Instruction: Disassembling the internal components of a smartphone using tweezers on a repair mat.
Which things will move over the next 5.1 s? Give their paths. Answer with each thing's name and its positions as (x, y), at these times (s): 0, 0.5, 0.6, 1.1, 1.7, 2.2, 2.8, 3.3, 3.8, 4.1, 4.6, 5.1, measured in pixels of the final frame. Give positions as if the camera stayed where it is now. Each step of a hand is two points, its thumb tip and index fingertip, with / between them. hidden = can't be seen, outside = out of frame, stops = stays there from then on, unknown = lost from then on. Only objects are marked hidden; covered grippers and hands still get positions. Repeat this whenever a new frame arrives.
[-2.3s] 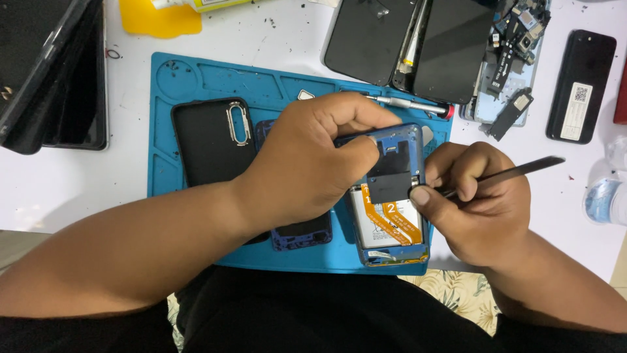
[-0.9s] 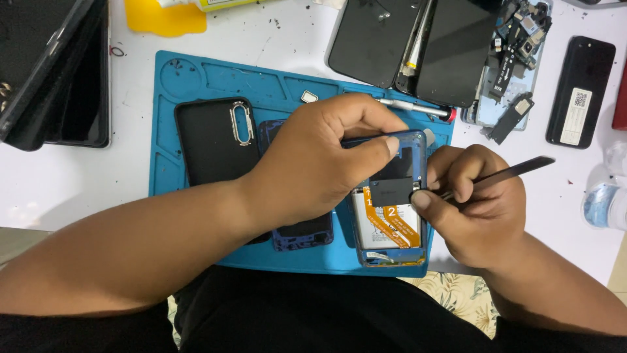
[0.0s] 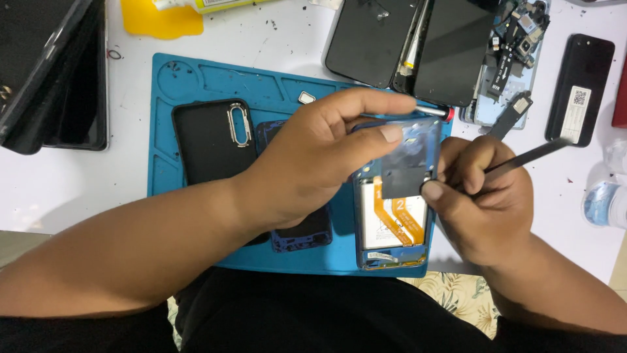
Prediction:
opened blue smartphone: (394, 192) (389, 177) (387, 179) (377, 206) (369, 224) (370, 228) (371, 231) (370, 223) (372, 225) (372, 225) (370, 221) (370, 233)
metal tweezers: (505, 168) (519, 166) (555, 160) (509, 195) (490, 185) (486, 196) (487, 200) (510, 188) (498, 188) (499, 182) (506, 185) (490, 191)
left hand: (397, 138)/(414, 109) (405, 175)/(422, 157) (406, 174)/(425, 151) (406, 203)/(423, 182) (402, 213)/(421, 184) (402, 220)/(422, 196) (407, 225)/(427, 202) (407, 219)/(423, 197) (407, 219)/(422, 200) (405, 220)/(424, 204) (403, 216)/(421, 198) (408, 231)/(427, 210)
right hand: (429, 185)/(472, 190) (480, 173)/(476, 185) (562, 155)/(499, 179) (452, 181)/(479, 181) (438, 184)/(449, 176) (436, 182)/(444, 185) (436, 186)/(446, 190) (443, 183)/(472, 178) (431, 182)/(453, 178) (435, 189)/(457, 173) (439, 182)/(458, 177) (434, 195)/(443, 185)

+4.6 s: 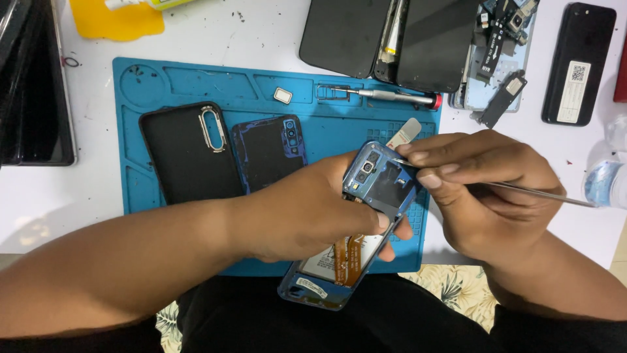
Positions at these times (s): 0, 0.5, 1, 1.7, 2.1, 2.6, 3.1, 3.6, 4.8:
opened blue smartphone: (353, 226) (354, 238) (353, 230) (353, 238) (356, 230) (356, 224) (352, 225) (357, 224) (343, 237)
metal tweezers: (493, 183) (476, 190) (499, 189) (483, 202) (527, 183) (501, 194) (481, 184) (504, 186) (435, 171)
left hand: (386, 220)/(405, 198) (392, 235)/(413, 211) (388, 226)/(406, 214) (393, 234)/(413, 222) (389, 228)/(412, 204) (388, 220)/(406, 196) (385, 222)/(403, 198) (389, 221)/(405, 203) (376, 223)/(398, 201)
right hand: (422, 181)/(442, 176) (418, 196)/(427, 185) (421, 188)/(438, 181) (417, 196)/(431, 188) (454, 170)/(478, 165) (438, 186)/(459, 179) (428, 185)/(447, 177) (449, 184)/(460, 172) (399, 168)/(397, 187)

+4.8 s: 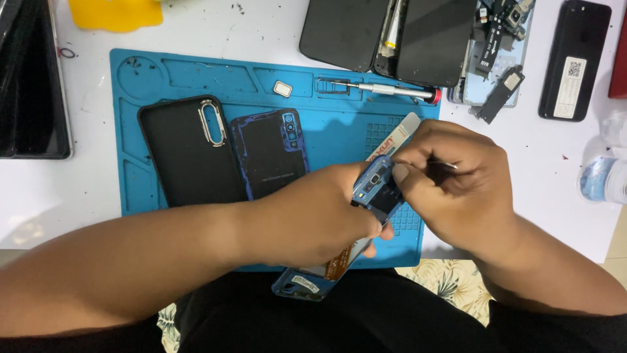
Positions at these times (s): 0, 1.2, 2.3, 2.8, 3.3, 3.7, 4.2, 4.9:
opened blue smartphone: (345, 230) (341, 237) (341, 232) (342, 227) (342, 218) (343, 223) (366, 194) (371, 198)
metal tweezers: (436, 163) (430, 174) (438, 171) (435, 167) (435, 152) (434, 155) (460, 128) (461, 136)
left hand: (378, 216)/(399, 195) (380, 232)/(379, 229) (375, 221)/(390, 210) (372, 214)/(394, 200) (379, 206)/(391, 187) (377, 212)/(394, 198) (381, 133)/(394, 185) (375, 162)/(347, 190)
right hand: (400, 161)/(399, 180) (389, 165)/(392, 182) (397, 160)/(385, 170) (402, 157)/(386, 162) (406, 138)/(388, 137) (395, 149)/(389, 157) (435, 132)/(428, 149) (436, 139)/(426, 145)

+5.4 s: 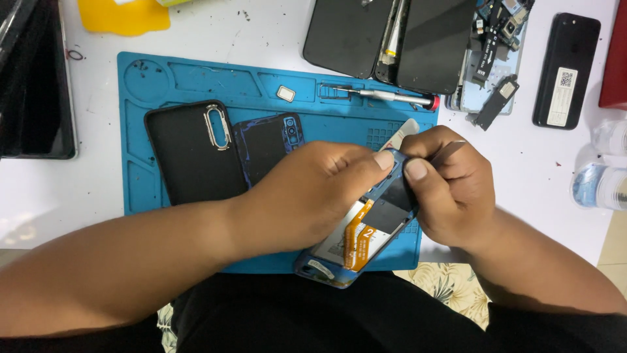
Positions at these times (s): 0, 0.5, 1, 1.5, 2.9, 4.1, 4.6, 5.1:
opened blue smartphone: (362, 218) (367, 205) (361, 213) (369, 209) (382, 201) (366, 204) (397, 179) (408, 163)
metal tweezers: (441, 157) (451, 146) (444, 154) (455, 142) (475, 137) (454, 149) (494, 110) (557, 129)
left hand: (391, 156)/(343, 191) (371, 170)/(349, 187) (384, 160)/(346, 188) (358, 177)/(379, 196) (377, 174)/(427, 170) (392, 154)/(384, 180) (398, 180)/(407, 193) (383, 205)/(411, 122)
right hand: (416, 162)/(410, 168) (426, 149)/(419, 154) (420, 158)/(413, 160) (428, 147)/(423, 154) (452, 142)/(445, 141) (430, 153)/(423, 155) (473, 114)/(465, 116) (603, 154)/(564, 108)

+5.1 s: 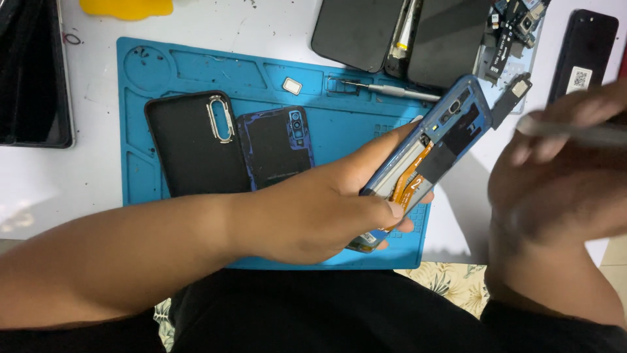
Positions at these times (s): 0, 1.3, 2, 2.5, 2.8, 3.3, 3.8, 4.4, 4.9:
metal tweezers: (578, 132) (477, 214) (484, 202) (479, 212) (488, 203) (491, 214) (490, 218) (501, 205) (524, 206)
left hand: (393, 207)/(423, 120) (390, 212)/(429, 118) (394, 204)/(439, 126) (393, 209)/(432, 121) (394, 204)/(436, 121) (389, 204)/(429, 119) (387, 212)/(431, 121) (391, 208)/(425, 119) (396, 208)/(432, 121)
right hand: outside/(586, 110) (421, 208)/(436, 198) (434, 194)/(447, 181) (427, 203)/(439, 194) (439, 189)/(454, 181) (436, 197)/(458, 192) (435, 204)/(448, 196) (451, 190)/(471, 183) (477, 189)/(502, 184)

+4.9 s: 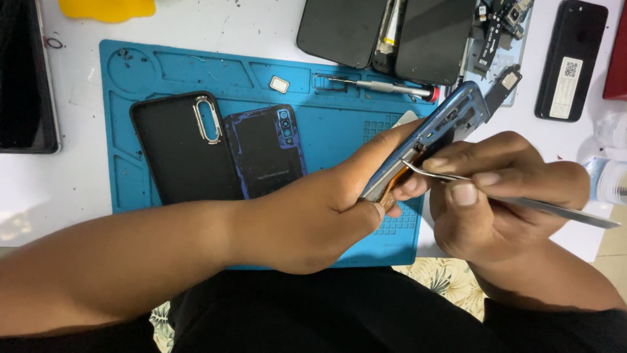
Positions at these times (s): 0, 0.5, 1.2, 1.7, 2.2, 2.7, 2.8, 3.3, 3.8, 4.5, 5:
opened blue smartphone: (417, 155) (413, 155) (414, 158) (406, 163) (397, 167) (395, 168) (396, 167) (396, 164) (398, 159) (397, 160) (387, 158)
metal tweezers: (509, 198) (501, 191) (500, 195) (511, 205) (474, 220) (469, 216) (478, 209) (468, 212) (461, 213) (477, 200) (457, 204)
left hand: (384, 205)/(419, 115) (382, 204)/(417, 113) (386, 203)/(417, 115) (379, 214)/(417, 112) (383, 215)/(410, 109) (387, 213)/(413, 113) (385, 211)/(410, 108) (387, 207)/(406, 112) (391, 205)/(414, 109) (387, 206)/(411, 111) (350, 122)/(431, 121)
right hand: (463, 182)/(487, 177) (448, 178)/(478, 171) (445, 180)/(469, 176) (451, 180)/(487, 183) (420, 198)/(437, 198) (417, 201)/(429, 197) (449, 200)/(442, 190) (414, 206)/(425, 189) (404, 205)/(422, 191) (425, 179)/(438, 175) (411, 192)/(423, 187)

